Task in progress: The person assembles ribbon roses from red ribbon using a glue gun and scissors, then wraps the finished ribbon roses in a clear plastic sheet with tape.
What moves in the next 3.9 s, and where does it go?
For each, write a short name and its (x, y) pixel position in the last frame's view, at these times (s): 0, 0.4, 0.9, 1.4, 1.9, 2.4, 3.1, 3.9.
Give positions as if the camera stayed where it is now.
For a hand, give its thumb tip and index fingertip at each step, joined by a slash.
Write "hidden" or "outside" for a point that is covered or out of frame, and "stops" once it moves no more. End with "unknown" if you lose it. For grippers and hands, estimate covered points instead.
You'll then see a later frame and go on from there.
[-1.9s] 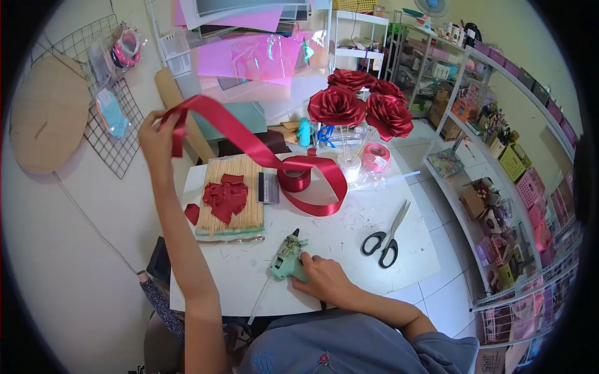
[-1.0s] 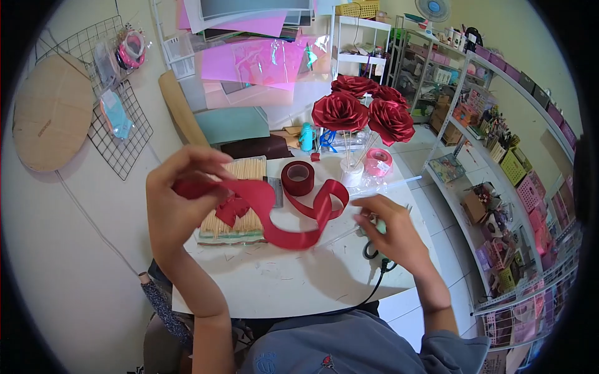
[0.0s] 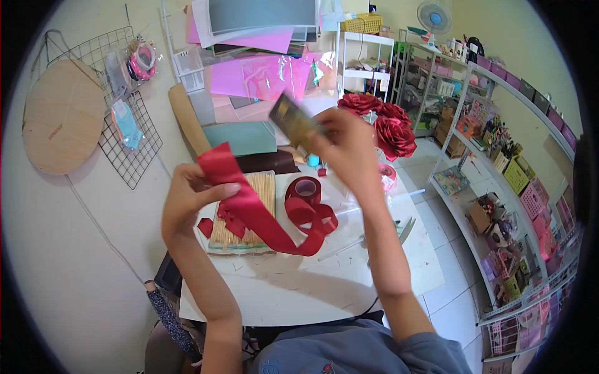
red satin ribbon: (257, 217) (301, 205) (325, 215) (331, 228) (325, 226) (323, 228) (328, 206) (324, 182)
dark plastic bank card: (297, 122) (280, 145) (309, 165) (313, 173) (308, 171) (301, 177) (316, 168) (330, 194)
left hand: (234, 189)/(231, 175) (270, 155)/(272, 141) (309, 168)/(305, 142) (312, 172)/(311, 139) (307, 170)/(306, 139) (301, 182)/(301, 150) (299, 180)/(305, 160) (314, 246)/(337, 222)
right hand: (312, 139)/(315, 128) (312, 161)/(323, 164) (331, 182)/(343, 178) (331, 192)/(344, 181) (331, 198)/(339, 177) (326, 202)/(327, 197) (335, 179)/(328, 172) (342, 191)/(330, 173)

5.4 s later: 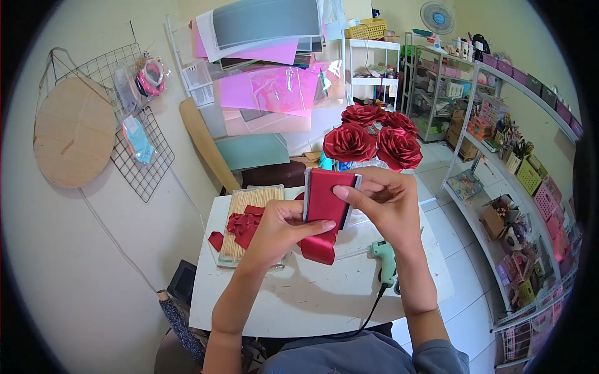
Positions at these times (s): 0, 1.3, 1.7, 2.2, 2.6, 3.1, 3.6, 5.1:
red satin ribbon: (326, 206) (285, 221) (279, 209) (311, 218) (312, 211) (316, 210) (315, 220) (342, 213)
dark plastic bank card: (330, 199) (291, 217) (288, 202) (322, 219) (326, 223) (330, 221) (322, 217) (352, 218)
left hand: (330, 224)/(331, 215) (282, 204)/(281, 175) (266, 194)/(256, 167) (296, 249)/(301, 248) (331, 268)/(337, 274) (330, 267)/(345, 264) (306, 222)/(277, 177) (332, 250)/(337, 251)
right hand: (343, 190)/(340, 174) (325, 250)/(304, 235) (307, 241)/(294, 196) (315, 213)/(308, 209) (332, 209)/(314, 195) (339, 219)/(322, 204) (332, 212)/(323, 201) (357, 203)/(346, 180)

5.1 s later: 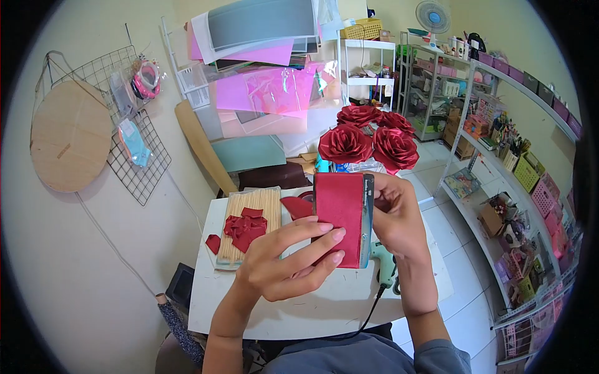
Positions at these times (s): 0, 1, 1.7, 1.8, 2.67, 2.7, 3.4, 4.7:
red satin ribbon: (338, 215) (308, 219) (304, 226) (304, 229) (321, 199) (321, 197) (322, 198) (300, 256)
dark plastic bank card: (348, 220) (318, 221) (309, 210) (310, 216) (327, 203) (326, 201) (327, 193) (309, 253)
left hand: (328, 253)/(333, 254) (296, 225)/(268, 179) (285, 222)/(274, 215) (289, 229)/(281, 225) (315, 236)/(320, 236) (316, 238)/(320, 234) (321, 235)/(315, 198) (283, 221)/(291, 197)
right hand: (353, 205)/(341, 182) (327, 232)/(313, 202) (311, 221)/(305, 214) (316, 224)/(303, 204) (336, 214)/(326, 170) (337, 212)/(327, 169) (340, 204)/(338, 160) (337, 255)/(314, 261)

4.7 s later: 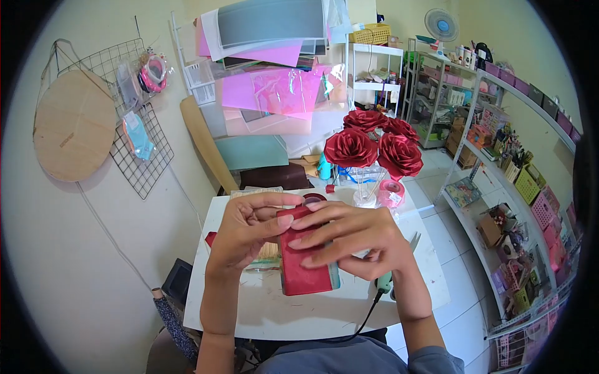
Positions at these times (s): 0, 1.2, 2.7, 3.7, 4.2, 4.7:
red satin ribbon: (303, 257) (316, 225) (293, 227) (316, 218) (325, 198) (320, 203)
dark plastic bank card: (313, 254) (328, 226) (304, 220) (326, 221) (334, 205) (331, 204)
left hand: (288, 221)/(296, 198) (304, 257)/(308, 248) (284, 209)/(278, 195) (308, 241)/(315, 239) (320, 249)/(324, 226) (315, 226)/(303, 185)
right hand: (340, 258)/(317, 263) (332, 229)/(311, 186) (320, 245)/(303, 209) (341, 208)/(321, 176) (340, 202)/(333, 174) (340, 204)/(336, 174)

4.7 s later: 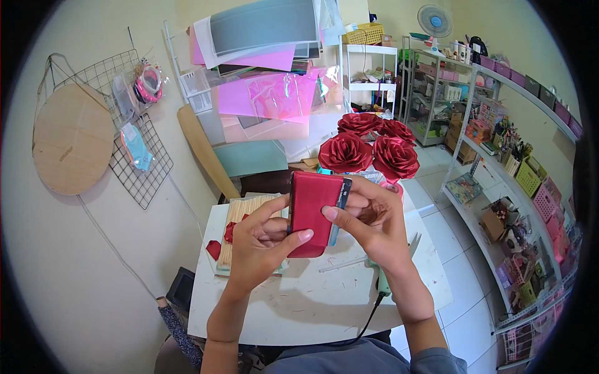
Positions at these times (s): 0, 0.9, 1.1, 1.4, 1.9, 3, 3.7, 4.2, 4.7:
red satin ribbon: (313, 212) (288, 242) (287, 245) (277, 242) (267, 251) (306, 214) (318, 203) (293, 247) (285, 238)
dark plastic bank card: (323, 212) (290, 244) (290, 245) (289, 241) (278, 258) (317, 221) (326, 203) (297, 243) (288, 238)
left hand: (309, 234)/(295, 195) (277, 220)/(287, 191) (279, 227)/(282, 193) (264, 229)/(244, 186) (237, 257)/(202, 228) (287, 260)/(304, 263) (301, 227)/(305, 213) (278, 222)/(292, 193) (277, 210)/(287, 196)
right hand: (332, 213)/(326, 183) (317, 258)/(292, 262) (315, 265)/(292, 266) (304, 271)/(310, 172) (300, 255)/(283, 235) (325, 235)/(312, 199) (332, 217)/(326, 188) (318, 246)/(293, 241) (312, 249)/(290, 248)

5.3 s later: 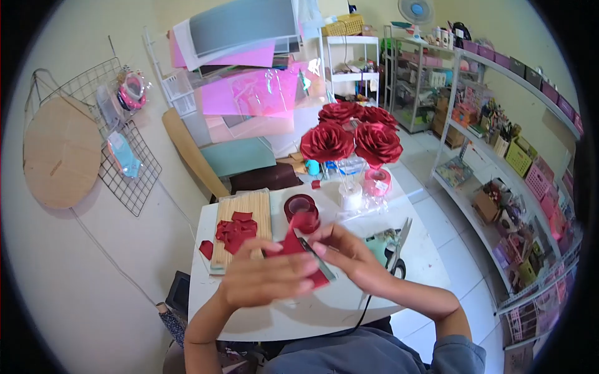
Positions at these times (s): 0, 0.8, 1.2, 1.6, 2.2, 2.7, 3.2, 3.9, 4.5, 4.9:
red satin ribbon: (299, 256) (313, 295) (320, 296) (320, 290) (313, 293) (307, 293) (304, 297) (308, 300) (307, 298) (308, 293)
dark plastic bank card: (310, 262) (313, 299) (321, 305) (316, 304) (304, 295) (299, 296) (300, 303) (308, 306) (312, 301) (313, 296)
left hand: (299, 282)/(308, 283) (302, 326)/(310, 310) (309, 316)/(309, 293) (305, 314)/(306, 296) (297, 301)/(295, 284) (298, 315)/(279, 266) (298, 296)/(297, 282) (305, 309)/(302, 302) (304, 295)/(304, 291) (301, 289)/(300, 284)
right hand: (319, 246)/(312, 237) (314, 287)/(312, 276) (316, 284)/(314, 281) (321, 285)/(313, 282) (313, 305)/(310, 291) (304, 305)/(306, 291) (308, 296)/(317, 279) (309, 280)/(328, 253) (374, 276)/(379, 274) (406, 285)/(405, 280)

